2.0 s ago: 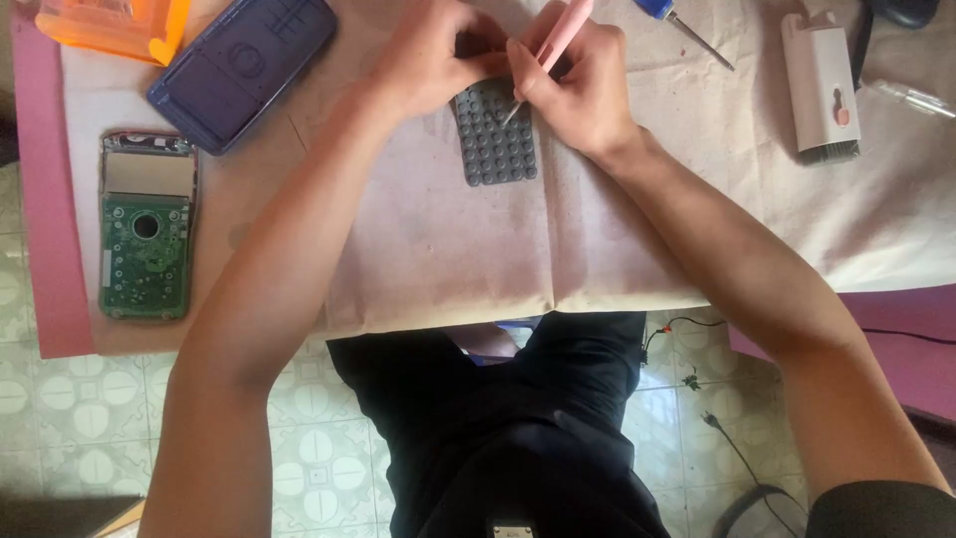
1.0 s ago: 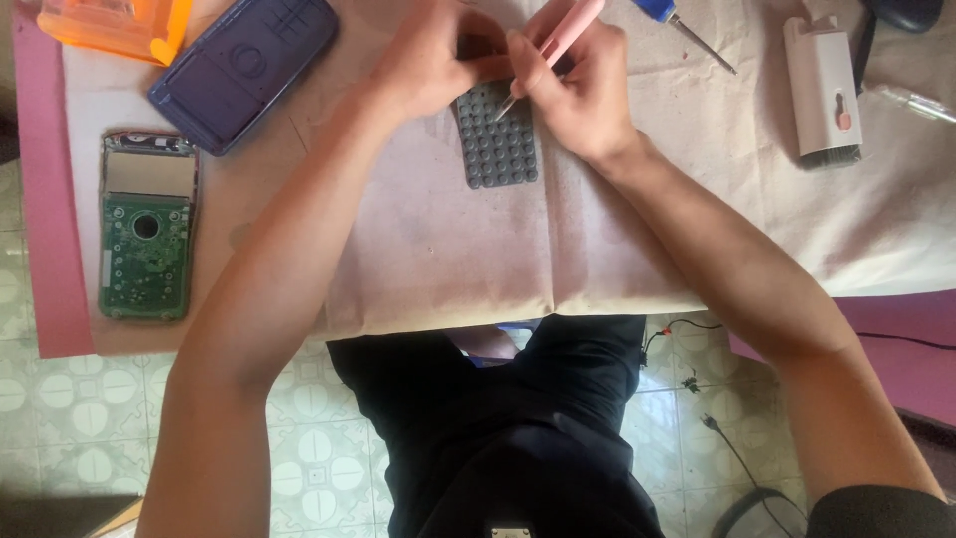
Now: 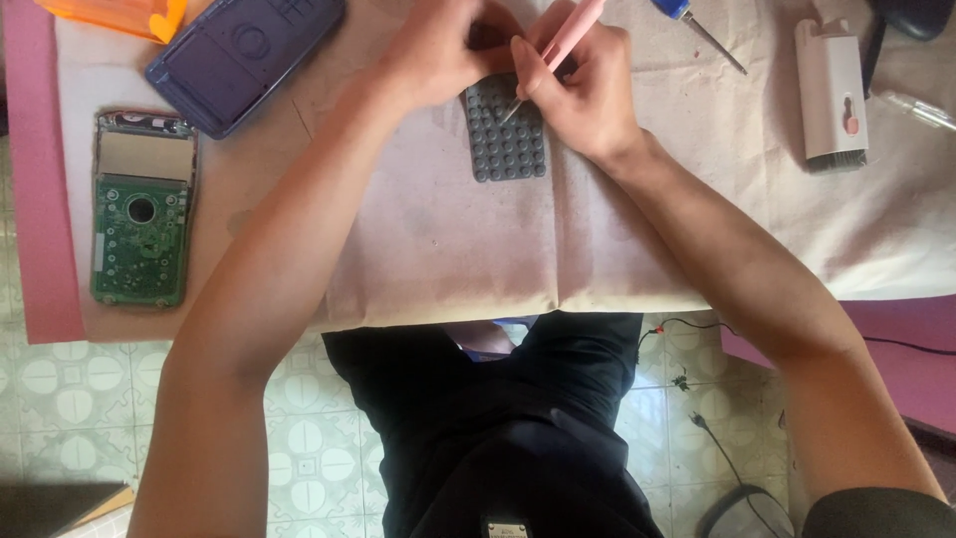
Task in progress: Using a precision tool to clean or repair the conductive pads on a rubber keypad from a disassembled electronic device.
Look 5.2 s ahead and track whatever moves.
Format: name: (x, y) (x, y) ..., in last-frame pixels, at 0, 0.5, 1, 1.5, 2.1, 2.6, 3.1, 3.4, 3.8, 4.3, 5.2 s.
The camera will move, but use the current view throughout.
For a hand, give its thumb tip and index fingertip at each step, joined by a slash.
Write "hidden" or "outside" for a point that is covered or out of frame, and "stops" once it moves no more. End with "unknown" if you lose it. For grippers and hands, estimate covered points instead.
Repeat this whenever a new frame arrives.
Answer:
pink precision cleaning pen: (568, 33) (569, 33) (566, 36) (569, 35) (569, 34) (565, 33) (564, 35) (559, 37) stops
left hand: (525, 60)/(527, 57) (527, 59)/(524, 62) (524, 61)/(524, 58) (521, 63)/(523, 56) (525, 61)/(523, 58) (522, 63)/(522, 62) (519, 59)/(522, 61) (502, 62)/(521, 65) stops
right hand: (518, 38)/(527, 85) (517, 38)/(522, 89) (515, 39)/(526, 85) (512, 39)/(524, 85) (514, 38)/(524, 82) (513, 36)/(522, 82) (512, 39)/(527, 79) (498, 47)/(514, 87) stops

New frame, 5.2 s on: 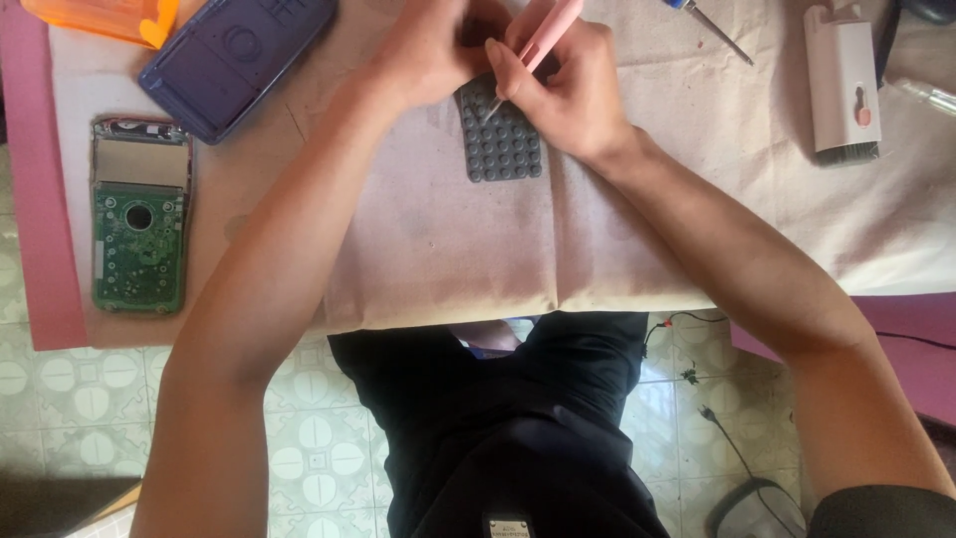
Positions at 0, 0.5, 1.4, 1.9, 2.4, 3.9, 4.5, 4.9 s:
left hand: (497, 61)/(511, 58) (502, 58)/(511, 56) (494, 58)/(509, 61) (484, 67)/(497, 65) (486, 64)/(480, 63) (497, 64)/(518, 49) (492, 66)/(514, 58) (492, 65)/(513, 60)
right hand: (494, 44)/(511, 84) (498, 40)/(513, 88) (493, 44)/(513, 84) (478, 52)/(498, 89) stops

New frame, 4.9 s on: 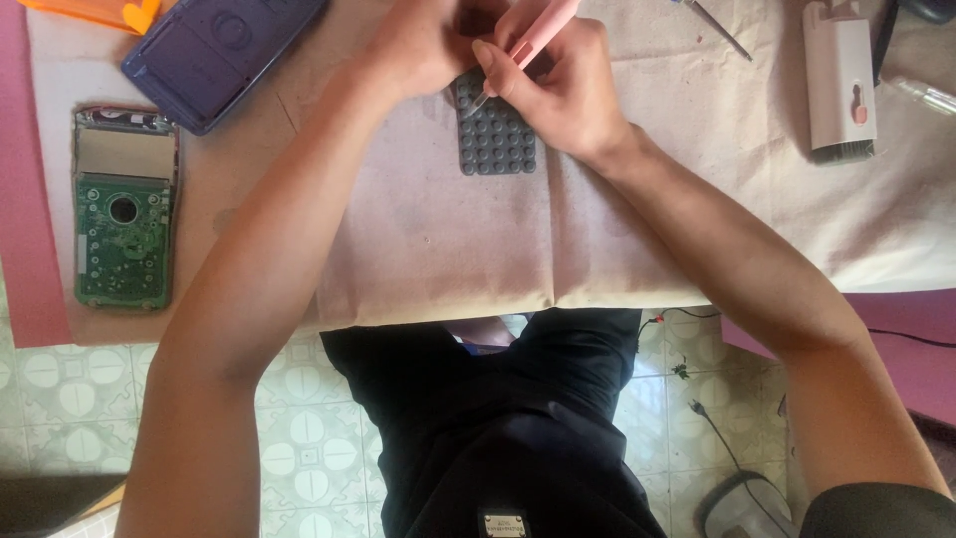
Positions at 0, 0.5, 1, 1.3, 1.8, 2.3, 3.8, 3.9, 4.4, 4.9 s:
left hand: (491, 57)/(512, 53) (498, 51)/(520, 49) (495, 58)/(517, 58) (490, 59)/(507, 60) (490, 51)/(504, 58) (491, 61)/(502, 63) (505, 42)/(496, 59) (497, 49)/(500, 53) (495, 45)/(478, 55) (495, 47)/(498, 54)

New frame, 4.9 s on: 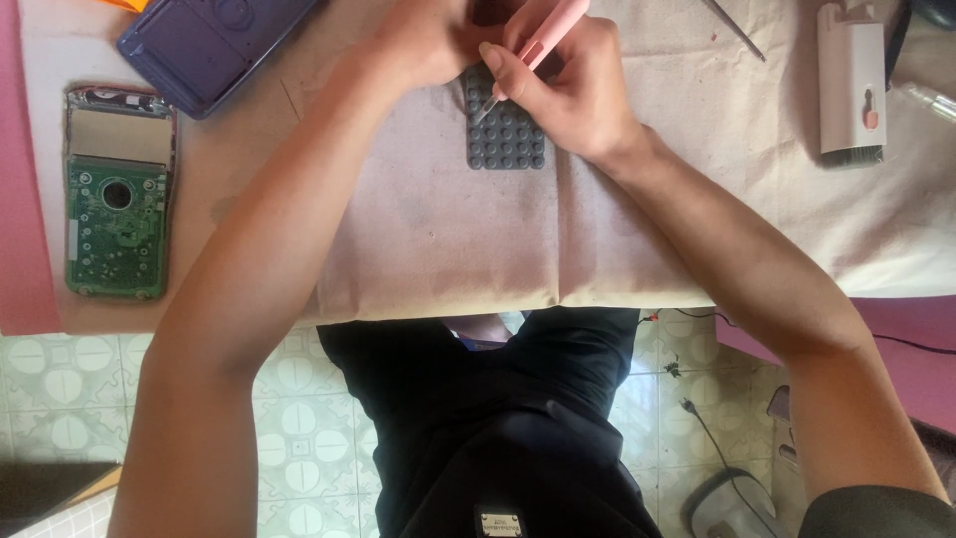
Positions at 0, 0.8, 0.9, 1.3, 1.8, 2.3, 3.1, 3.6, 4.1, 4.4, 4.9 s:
pink precision cleaning pen: (550, 33) (551, 32) (553, 29) (553, 28) (562, 18) stops

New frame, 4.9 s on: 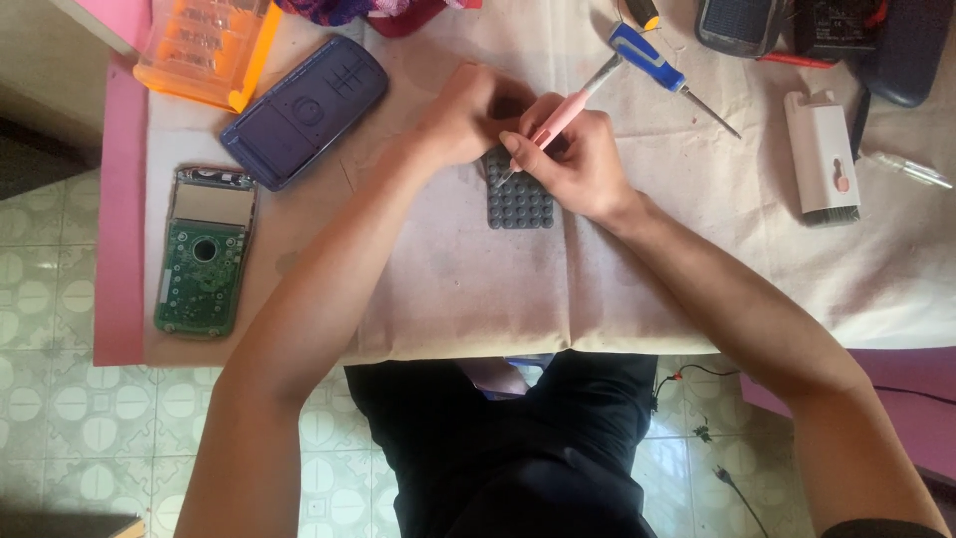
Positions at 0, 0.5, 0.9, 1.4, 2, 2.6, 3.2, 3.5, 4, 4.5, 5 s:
right hand: (507, 138)/(515, 163) (509, 137)/(520, 157) (506, 142)/(514, 165) (507, 140)/(517, 164) (507, 141)/(517, 164) (510, 138)/(516, 164) (509, 138)/(515, 164) (507, 138)/(518, 161) (528, 123)/(536, 145) (519, 130)/(535, 147) (518, 131)/(532, 147)

